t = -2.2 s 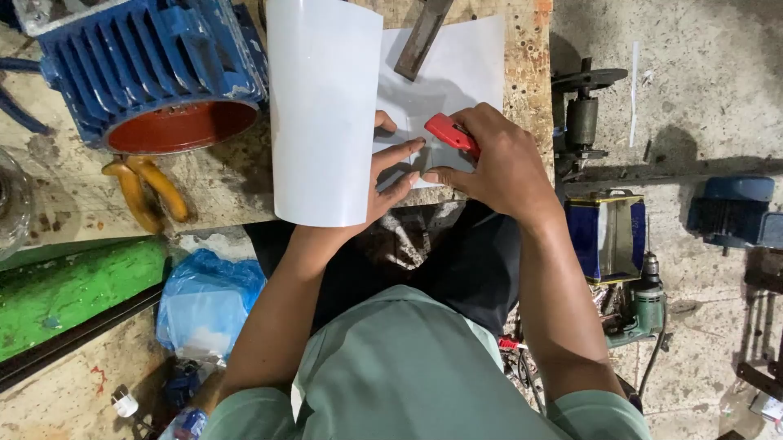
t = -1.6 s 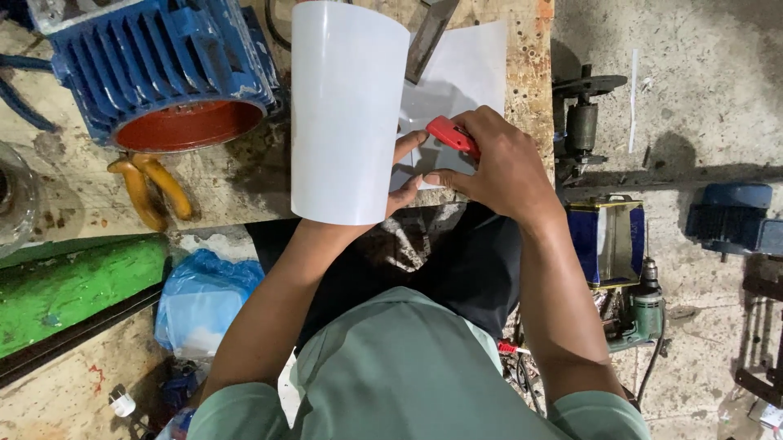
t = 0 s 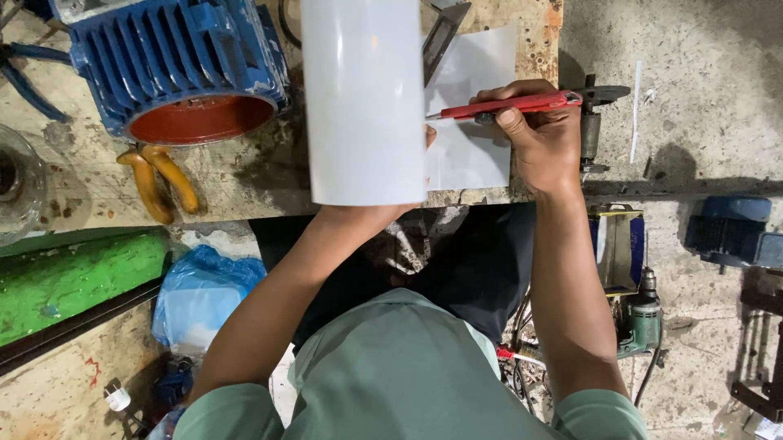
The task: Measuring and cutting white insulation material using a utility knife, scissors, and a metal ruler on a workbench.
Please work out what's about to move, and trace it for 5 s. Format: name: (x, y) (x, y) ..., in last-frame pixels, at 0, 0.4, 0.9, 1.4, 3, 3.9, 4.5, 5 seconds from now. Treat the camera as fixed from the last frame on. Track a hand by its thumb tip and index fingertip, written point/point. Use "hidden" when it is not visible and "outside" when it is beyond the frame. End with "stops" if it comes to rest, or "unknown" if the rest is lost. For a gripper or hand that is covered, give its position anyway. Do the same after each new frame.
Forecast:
large white insulation sheet: (391, 104) (403, 116) (386, 113) (384, 112) (378, 162) hidden hidden (337, 204)
left hand: (383, 133)/(399, 112) (417, 168)/(431, 133) (422, 181)/(428, 129) (421, 182)/(427, 128) (424, 182)/(424, 153) unknown

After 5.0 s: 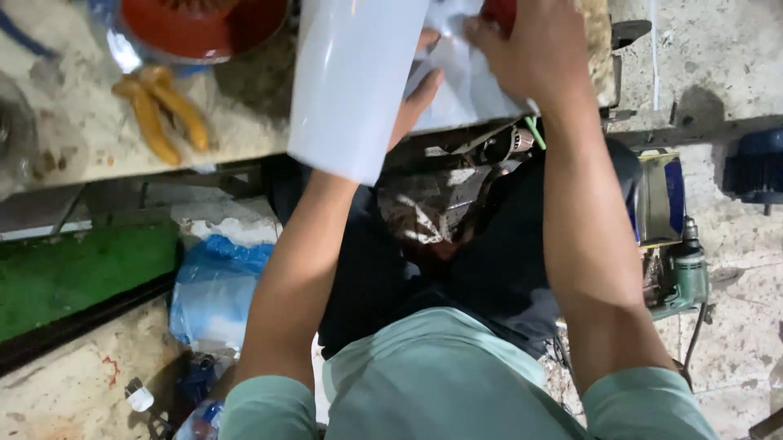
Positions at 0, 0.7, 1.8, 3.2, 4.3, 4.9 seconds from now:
red utility knife: hidden (521, 5) (529, 60) (534, 73) (534, 59) (535, 58)
large white insulation sheet: (385, 73) (408, 31) (405, 3) outside outside outside
left hand: (444, 76)/(432, 25) (462, 54)/outside (450, 10)/outside (498, 78)/(508, 13) (479, 1)/outside outside

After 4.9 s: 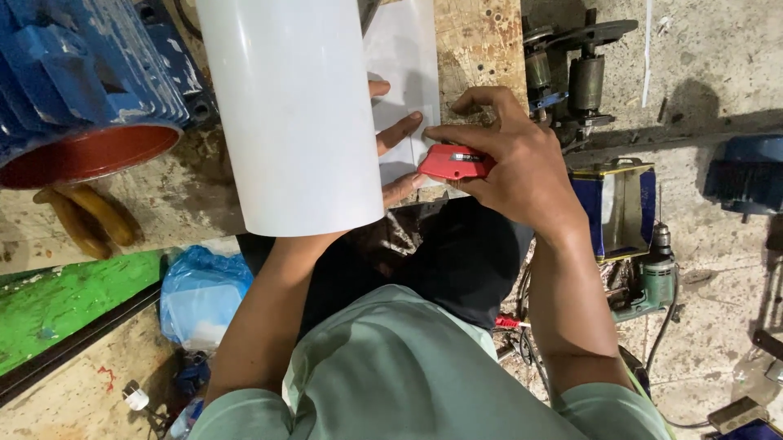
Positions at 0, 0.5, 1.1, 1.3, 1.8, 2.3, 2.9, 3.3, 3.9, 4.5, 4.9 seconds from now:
red utility knife: (456, 163) (457, 161) (456, 162) (548, 113) (513, 87) (506, 91) (515, 91) (516, 91) (469, 73) (456, 44) (448, 66)
large white insulation sheet: (321, 116) (318, 116) (325, 115) (328, 107) (326, 107) (328, 103) (325, 102) (326, 99) (327, 96) (331, 89) (330, 85)
left hand: (338, 107)/(374, 88) (341, 112)/(375, 88) (419, 173)/(417, 107) (415, 175)/(415, 115) (414, 169)/(415, 110) (413, 172)/(414, 112) (409, 171)/(409, 109) (411, 173)/(409, 111) (407, 176)/(404, 131) (406, 173)/(397, 131) (406, 180)/(403, 135)
right hand: (446, 170)/(435, 128) (444, 168)/(434, 129) (444, 171)/(435, 129) (502, 123)/(490, 112) (512, 96)/(504, 68) (498, 105)/(488, 81) (506, 100)/(498, 84) (510, 101)/(502, 83) (435, 109)/(452, 85) (410, 82)/(457, 64) (416, 93)/(454, 71)

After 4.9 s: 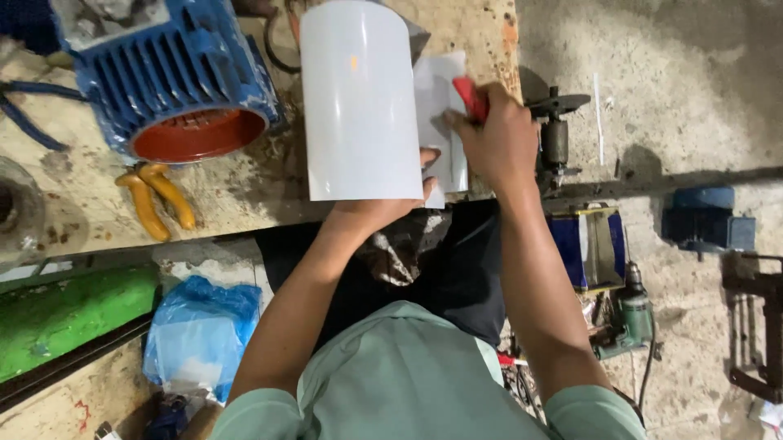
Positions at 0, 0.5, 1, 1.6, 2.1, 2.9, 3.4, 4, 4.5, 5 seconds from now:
red utility knife: (471, 98) (486, 115) (447, 116) (413, 164) (404, 125) (388, 62) (435, 30) (434, 220) (414, 223) (438, 207)
large white insulation sheet: (379, 108) (391, 140) (346, 154) (370, 97) (399, 115) (360, 186) (392, 145) (393, 94) (394, 95) (396, 85)
metal try square ruler: (417, 37) (417, 37) (417, 37) (417, 37) (417, 37) outside (402, 15) (433, 112) (426, 110) (446, 101)
small white insulation strip: (434, 196) (414, 209) (265, 310) (75, 166) (90, 167) stops
left hand: (437, 183)/(435, 148) (429, 230)/(421, 169) (278, 296)/(276, 292) (75, 163)/(56, 156) (420, 180)/(433, 132) (368, 255)/(407, 187) (420, 191)/(429, 141) (390, 103)/(386, 47) (396, 124)/(395, 78) (338, 89)/(314, 34)
right hand: (446, 116)/(474, 102) (471, 131)/(486, 120) (438, 130)/(464, 96) (379, 178)/(405, 109) (437, 161)/(422, 108) (410, 69)/(370, 34) (419, 49)/(404, 17) (468, 225)/(417, 188) (452, 219)/(401, 186) (430, 203)/(429, 182)

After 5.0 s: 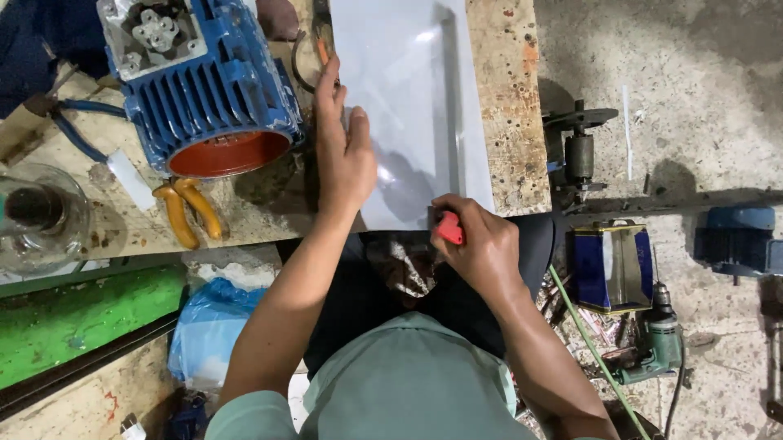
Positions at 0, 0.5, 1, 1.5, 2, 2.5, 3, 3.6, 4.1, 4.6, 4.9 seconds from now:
red utility knife: (449, 227) (446, 222) (532, 214) (510, 208) (422, 234) (462, 223) (392, 263) (423, 261) (429, 270) (435, 260) (434, 265)
large white insulation sheet: (410, 110) (415, 95) (479, 72) (467, 86) (416, 111) (413, 123) (415, 129) (408, 128) (414, 132) stops
metal try square ruler: (456, 128) (506, 125) (531, 202) (509, 133) (398, 141) (452, 146) (405, 165) (407, 166) (407, 162) stops
small white insulation strip: hidden hidden hidden (357, 153) (275, 185) stops
left hand: (355, 114)/(334, 64) (358, 108)/(325, 63) (394, 125)/(389, 45) (405, 212)/(360, 171) (352, 215)/(357, 179) (413, 179)/(419, 142) (397, 156)/(404, 109) (407, 152)/(402, 106) (412, 175)/(401, 105) (408, 185)/(401, 90) (404, 186)/(400, 92)
right hand: (442, 223)/(440, 203) (437, 221)/(447, 202) (495, 197)/(516, 187) (475, 199)/(491, 190) (418, 235)/(408, 213) (432, 228)/(446, 192) (410, 250)/(382, 231) (452, 252)/(413, 223) (428, 245)/(420, 231) (432, 240)/(431, 220) (431, 233)/(425, 220)

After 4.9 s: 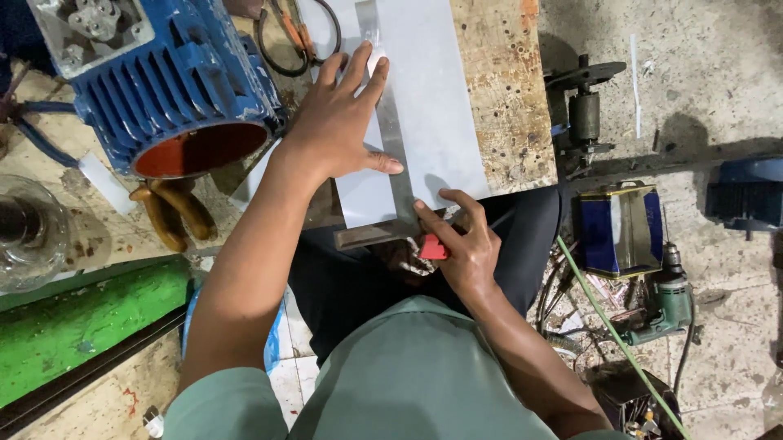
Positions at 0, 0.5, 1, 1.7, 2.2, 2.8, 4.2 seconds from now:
left hand: (396, 166)/(383, 60) (393, 165)/(382, 59) (397, 164)/(384, 57) (395, 145)/(379, 44) (395, 140)/(380, 40) stops
right hand: (428, 214)/(420, 202) (440, 233)/(422, 201) (420, 223)/(416, 212) stops

